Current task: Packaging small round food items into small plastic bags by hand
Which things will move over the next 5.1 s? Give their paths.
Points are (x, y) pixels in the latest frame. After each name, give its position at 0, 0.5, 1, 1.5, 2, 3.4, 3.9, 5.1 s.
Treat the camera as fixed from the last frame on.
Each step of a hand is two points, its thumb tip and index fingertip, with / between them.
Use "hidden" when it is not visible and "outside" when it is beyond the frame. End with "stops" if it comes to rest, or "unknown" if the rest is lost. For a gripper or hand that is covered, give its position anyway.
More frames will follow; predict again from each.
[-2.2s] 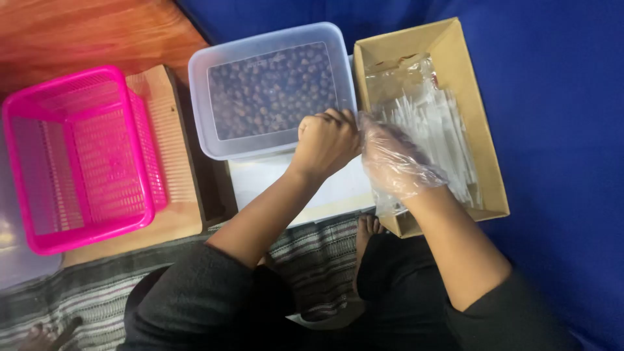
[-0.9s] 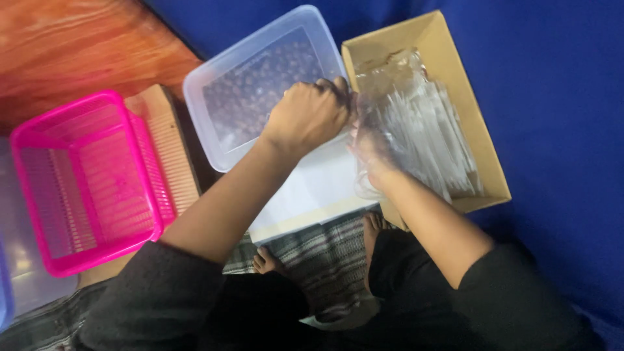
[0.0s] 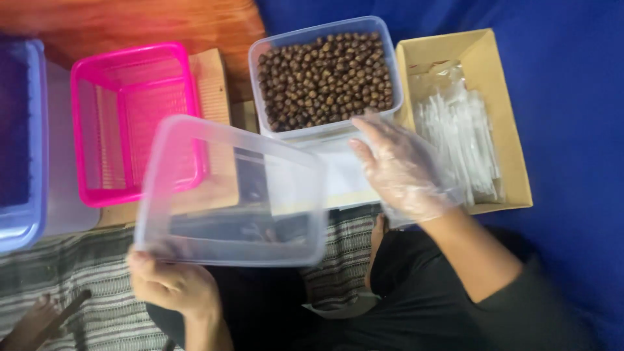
translucent plastic container lid: (234, 193) (327, 185) (330, 178) (328, 173) (330, 173) (332, 171) (329, 175) (329, 175)
small clear zip bag: hidden hidden hidden hidden hidden hidden (451, 120) (381, 102)
left hand: (133, 259)/(165, 262) (280, 226)/(300, 234) (287, 228)/(299, 226) (301, 224)/(302, 222) (336, 241)/(331, 223) (356, 225)/(358, 220) (356, 217)/(362, 209) (308, 150)/(321, 137)
right hand: (352, 142)/(353, 118) (369, 168)/(366, 139) (361, 142)/(356, 103) (370, 145)/(330, 109) (367, 103)/(334, 81) (434, 119)/(432, 126) (493, 92)/(489, 103) (432, 90)/(425, 93)

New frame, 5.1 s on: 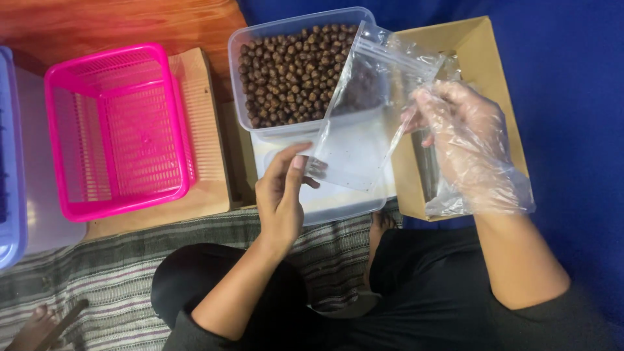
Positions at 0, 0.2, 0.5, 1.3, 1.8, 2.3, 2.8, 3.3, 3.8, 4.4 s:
small clear zip bag: (369, 109) (360, 108) (298, 149) (290, 172) (287, 185) (305, 161) (306, 159) (300, 170) (278, 158) (271, 147)
left hand: (298, 160)/(311, 147) (286, 167)/(305, 163) (318, 181)/(265, 140) (331, 194)/(290, 142) (325, 194)/(293, 148) (323, 193)/(289, 127) (320, 198)/(282, 126) (321, 195)/(293, 134) (296, 168)/(255, 130) (299, 164)/(247, 114)
right hand: (418, 95)/(412, 98) (405, 91)/(401, 92) (320, 161)/(324, 158) (331, 147)/(326, 158) (293, 188)/(300, 166) (321, 160)/(324, 164) (335, 147)/(338, 161) (306, 185)/(311, 186) (317, 117)/(313, 106) (323, 93)/(329, 74)

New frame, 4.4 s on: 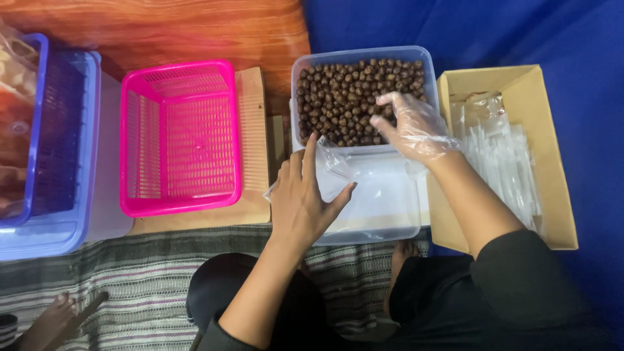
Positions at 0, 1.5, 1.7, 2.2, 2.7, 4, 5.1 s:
small clear zip bag: (327, 168) (344, 184) (349, 183) (358, 182) (342, 175) (354, 180) (356, 177)
left hand: (350, 186)/(310, 135) (366, 193)/(332, 147) (371, 196)/(336, 148) (384, 198)/(346, 152) (367, 185)/(326, 143) (376, 195)/(339, 151) (380, 193)/(344, 146)
right hand: (374, 121)/(380, 104) (348, 158)/(342, 145) (357, 154)/(348, 139) (405, 117)/(356, 108) (375, 122)/(388, 102) (377, 112)/(378, 115) (378, 102)/(361, 124)

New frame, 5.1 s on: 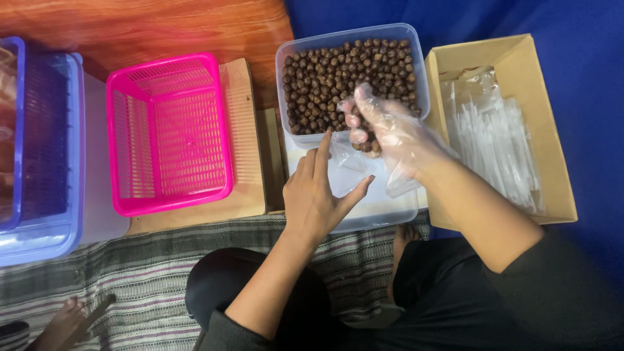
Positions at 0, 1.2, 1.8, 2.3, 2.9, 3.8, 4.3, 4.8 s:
handful of brown snack balls: (365, 135) (360, 143) (340, 170) (325, 190) (325, 186) hidden hidden hidden
right hand: (359, 85)/(344, 109) (366, 108)/(350, 132) (358, 126)/(340, 147) (365, 131)/(356, 117) (350, 118)/(366, 92) (362, 98)/(370, 97) (382, 58)/(378, 72) (356, 109)/(354, 122)

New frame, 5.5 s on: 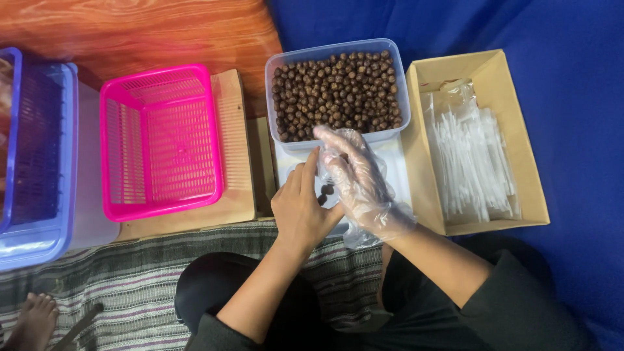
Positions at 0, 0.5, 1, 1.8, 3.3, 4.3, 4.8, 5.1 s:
left hand: (350, 187)/(318, 150) (352, 189)/(318, 149) (357, 192)/(320, 148) (353, 187)/(316, 146) (351, 184)/(314, 143) (353, 185)/(315, 141) stops
right hand: (325, 153)/(311, 131) (329, 166)/(327, 118) (351, 134)/(336, 105) (350, 101)/(336, 97) (328, 157)/(317, 135) (345, 123)/(352, 90) (360, 120)/(354, 102) (362, 113)/(355, 107)

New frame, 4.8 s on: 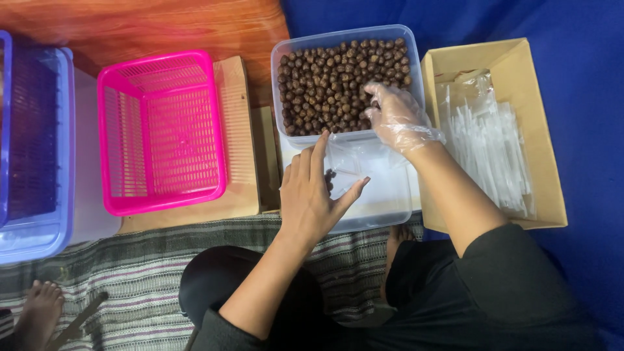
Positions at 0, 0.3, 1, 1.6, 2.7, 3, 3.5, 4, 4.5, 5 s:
small clear zip bag: (341, 168) (338, 167) (331, 159) (328, 165) (330, 165) (330, 162) (338, 170) (337, 173) (337, 169) (342, 173)
left hand: (363, 181)/(324, 134) (361, 179)/(321, 132) (355, 165)/(314, 122) (355, 167)/(313, 125) (357, 170)/(315, 127) (355, 167)/(314, 125) (364, 177)/(322, 130) (363, 175)/(319, 133) (364, 192)/(326, 140) (359, 195)/(336, 145)
right hand: (371, 111)/(365, 91) (373, 103)/(365, 96) (347, 144)/(325, 126) (352, 118)/(353, 92) (363, 96)/(359, 96) (370, 76)/(360, 73) (354, 157)/(330, 131) (359, 168)/(334, 139) (337, 166)/(327, 157) (356, 132)/(342, 139)

